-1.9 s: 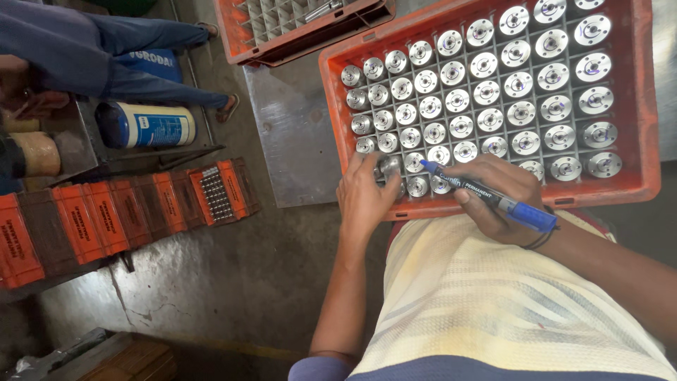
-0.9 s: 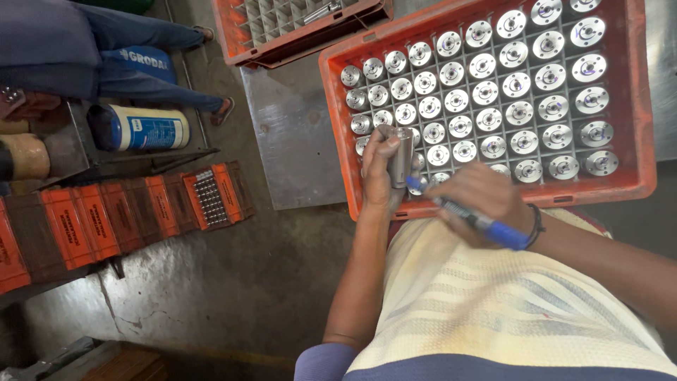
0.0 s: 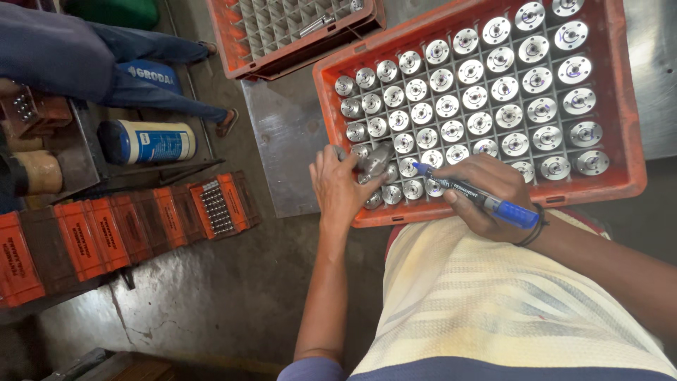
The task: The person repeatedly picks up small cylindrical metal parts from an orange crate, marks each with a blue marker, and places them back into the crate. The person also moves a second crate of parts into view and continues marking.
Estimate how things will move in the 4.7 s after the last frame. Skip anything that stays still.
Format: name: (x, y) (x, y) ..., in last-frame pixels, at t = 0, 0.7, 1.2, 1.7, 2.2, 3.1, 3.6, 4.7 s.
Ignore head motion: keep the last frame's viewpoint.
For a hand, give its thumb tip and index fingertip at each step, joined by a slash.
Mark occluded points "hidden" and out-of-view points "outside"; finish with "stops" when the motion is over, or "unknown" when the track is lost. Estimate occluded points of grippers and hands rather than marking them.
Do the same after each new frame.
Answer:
blue permanent marker: (476, 196) (480, 192) (485, 188) (451, 222) (465, 204) (451, 221) (463, 209) (473, 206)
cylindrical metal part: (376, 160) (377, 157) (387, 171) stops
cylindrical metal part: (361, 152) (361, 152) (355, 154) (392, 161) (368, 156) (360, 154) stops
cylindrical metal part: (384, 148) (384, 148) (384, 148) (384, 148) (384, 148) (387, 170) (390, 170) (379, 149)
left hand: (380, 176)/(359, 160) (388, 168)/(358, 153) (363, 163)/(346, 145) (371, 144)/(389, 132) (370, 152)/(361, 143) (369, 155)/(385, 144) (383, 154)/(393, 143) (398, 142)/(416, 133)
right hand: (448, 190)/(440, 174) (451, 187)/(443, 171) (455, 182)/(448, 166) (428, 210)/(420, 196) (435, 200)/(428, 186) (431, 209)/(422, 194) (433, 212)/(422, 197) (447, 204)/(440, 190)

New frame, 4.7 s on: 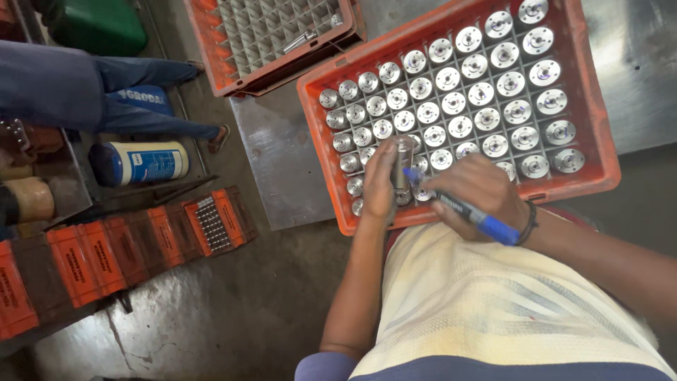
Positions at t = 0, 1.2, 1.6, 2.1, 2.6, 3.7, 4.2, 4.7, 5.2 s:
blue permanent marker: (461, 207) (491, 194) (460, 214) (482, 195) (504, 183) (488, 197) (511, 181) (482, 205) (498, 194)
cylindrical metal part: hidden (375, 155) (402, 155) (381, 153) (387, 154) hidden hidden hidden hidden
cylindrical metal part: (417, 165) (417, 165) (417, 165) (417, 165) (417, 165) hidden hidden (420, 129) (437, 141)
left hand: (386, 149)/(403, 139) (385, 157)/(369, 138) (388, 140)/(406, 134) (391, 156)/(381, 144) (404, 166)/(387, 140) (414, 129)/(417, 123) (429, 149)/(406, 134) (397, 103)/(419, 102) (430, 121)/(431, 114)
right hand: (436, 207)/(428, 194) (457, 191)/(450, 174) (435, 206)/(429, 191) (451, 191)/(445, 174) (475, 176)/(471, 158) (455, 196)/(450, 179) (484, 174)/(480, 155) (465, 191)/(463, 174) (467, 192)/(463, 173)

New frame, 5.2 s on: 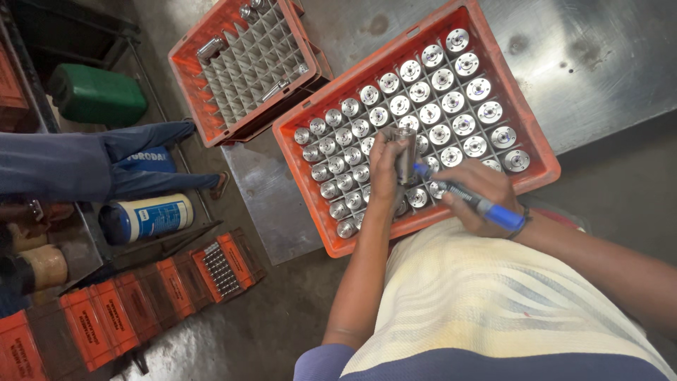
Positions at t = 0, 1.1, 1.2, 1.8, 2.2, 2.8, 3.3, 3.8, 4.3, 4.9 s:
blue permanent marker: (470, 197) (503, 173) (508, 178) (472, 209) (496, 187) (514, 177) (494, 193) (510, 190) (517, 181) (530, 181)
cylindrical metal part: (440, 162) (440, 162) (440, 162) (440, 162) (440, 162) (440, 162) (440, 162) (440, 162) (440, 162) (430, 143)
left hand: (401, 140)/(402, 134) (414, 159)/(397, 144) (400, 146)/(387, 133) (417, 135)/(413, 131) (416, 158)/(401, 145) (425, 138)/(410, 124) (414, 124)/(431, 120) (438, 153)/(423, 131) (446, 160)/(423, 153) (435, 133)/(427, 123)
right hand: (441, 199)/(434, 183) (478, 167)/(473, 151) (475, 174)/(470, 156) (450, 202)/(446, 186) (469, 181)/(465, 164) (483, 172)/(480, 154) (460, 196)/(457, 177) (484, 181)/(479, 165) (492, 172)/(487, 156) (505, 169)/(501, 151)

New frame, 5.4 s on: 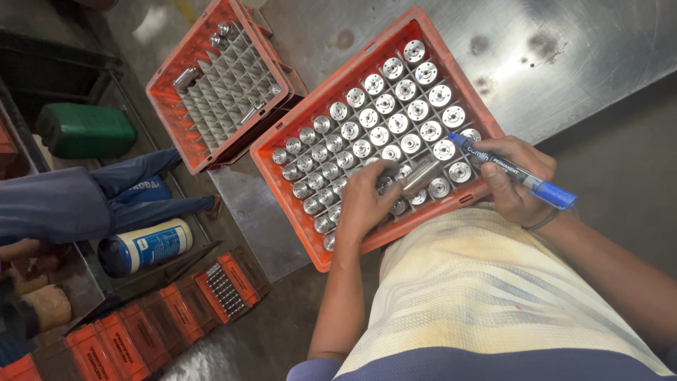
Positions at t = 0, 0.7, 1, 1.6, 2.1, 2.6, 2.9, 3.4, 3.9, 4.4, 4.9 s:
blue permanent marker: (511, 170) (514, 166) (464, 209) (468, 208) (499, 189) (477, 201) (450, 218) (472, 203) (475, 179) (443, 175) (447, 174)
cylindrical metal part: (417, 176) (406, 174) (394, 148) (408, 157) (429, 172) (429, 172) (429, 172) (429, 172) (429, 172) hidden hidden
cylindrical metal part: hidden hidden hidden hidden (406, 175) (379, 164) (397, 161) (393, 163) (404, 188) (409, 178) (412, 178)
left hand: (405, 180)/(396, 165) (406, 184)/(402, 158) (385, 131)/(400, 123) (401, 141)/(409, 133) (420, 185)/(401, 165) (369, 154)/(373, 144) (378, 144)/(395, 140) (397, 162)/(392, 155) (412, 205)/(400, 181) (425, 182)/(408, 176) (427, 181)/(410, 177)
right hand: (485, 161)/(481, 145) (486, 156)/(481, 141) (445, 197)/(440, 182) (443, 202)/(438, 188) (473, 182)/(467, 165) (451, 196)/(445, 180) (431, 207)/(423, 191) (445, 200)/(439, 185) (450, 175)/(445, 155) (437, 195)/(433, 172) (441, 189)/(436, 171)

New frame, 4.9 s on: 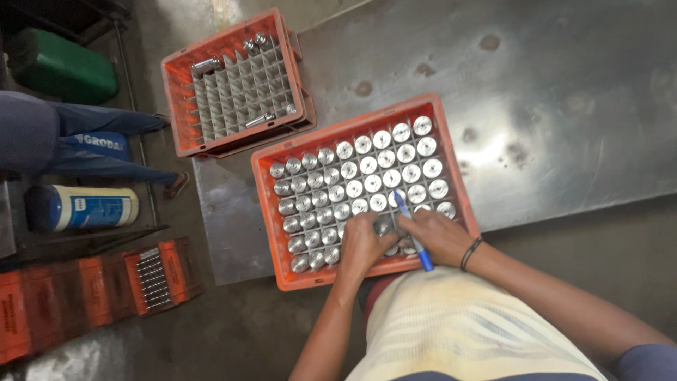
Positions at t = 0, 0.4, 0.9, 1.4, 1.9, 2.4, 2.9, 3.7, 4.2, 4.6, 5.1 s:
blue permanent marker: (414, 232) (428, 230) (459, 219) (464, 212) (479, 204) (480, 205) (476, 206) (511, 191) (485, 202) (478, 200) (473, 199)
cylindrical metal part: (383, 225) (385, 247) (401, 252) (392, 243) (382, 237) (374, 238) (372, 234) (372, 207) hidden hidden hidden
left hand: (395, 232)/(381, 224) (398, 245)/(385, 234) (411, 257)/(408, 251) (401, 241)/(398, 235) (394, 231)/(390, 225) (381, 229)/(379, 226) (378, 225)/(376, 223) (381, 204)/(378, 200) (389, 189)/(366, 177) (387, 186)/(363, 175) (384, 184)/(364, 181)
right hand: (405, 244)/(405, 226) (417, 238)/(416, 223) (437, 219)/(445, 208) (438, 217)/(447, 202) (453, 217)/(459, 203) (456, 217)/(460, 205) (453, 218)/(458, 206) (489, 187)/(471, 180) (459, 200)/(452, 189) (453, 198)/(447, 188) (448, 199)/(442, 188)

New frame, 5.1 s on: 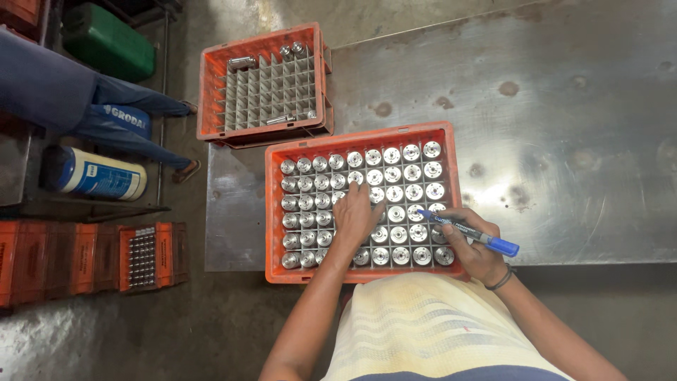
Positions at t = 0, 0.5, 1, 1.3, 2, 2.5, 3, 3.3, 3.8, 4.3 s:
blue permanent marker: (469, 232) (470, 230) (442, 258) (416, 265) (445, 244) (455, 238) (466, 241) (423, 263) (435, 256) (447, 249)
cylindrical metal part: hidden (366, 196) (372, 211) (378, 210) (362, 204) (359, 203) hidden hidden hidden hidden
cylindrical metal part: (377, 195) hidden hidden hidden hidden hidden (378, 193) (381, 199) (383, 211) (380, 198)
left hand: (385, 204)/(366, 197) (378, 203)/(362, 192) (353, 189)/(370, 187) (363, 191)/(380, 188) (363, 210)/(351, 194) (369, 203)/(358, 188) (385, 201)/(363, 173) (363, 177)/(384, 182) (384, 199)/(384, 190) (389, 203)/(378, 186)
right hand: (445, 227)/(440, 216) (447, 225)/(442, 215) (419, 247)/(418, 234) (399, 253)/(396, 239) (419, 234)/(418, 222) (429, 229)/(432, 214) (441, 226)/(441, 215) (411, 248)/(408, 235) (409, 253)/(406, 240) (423, 237)/(422, 224)

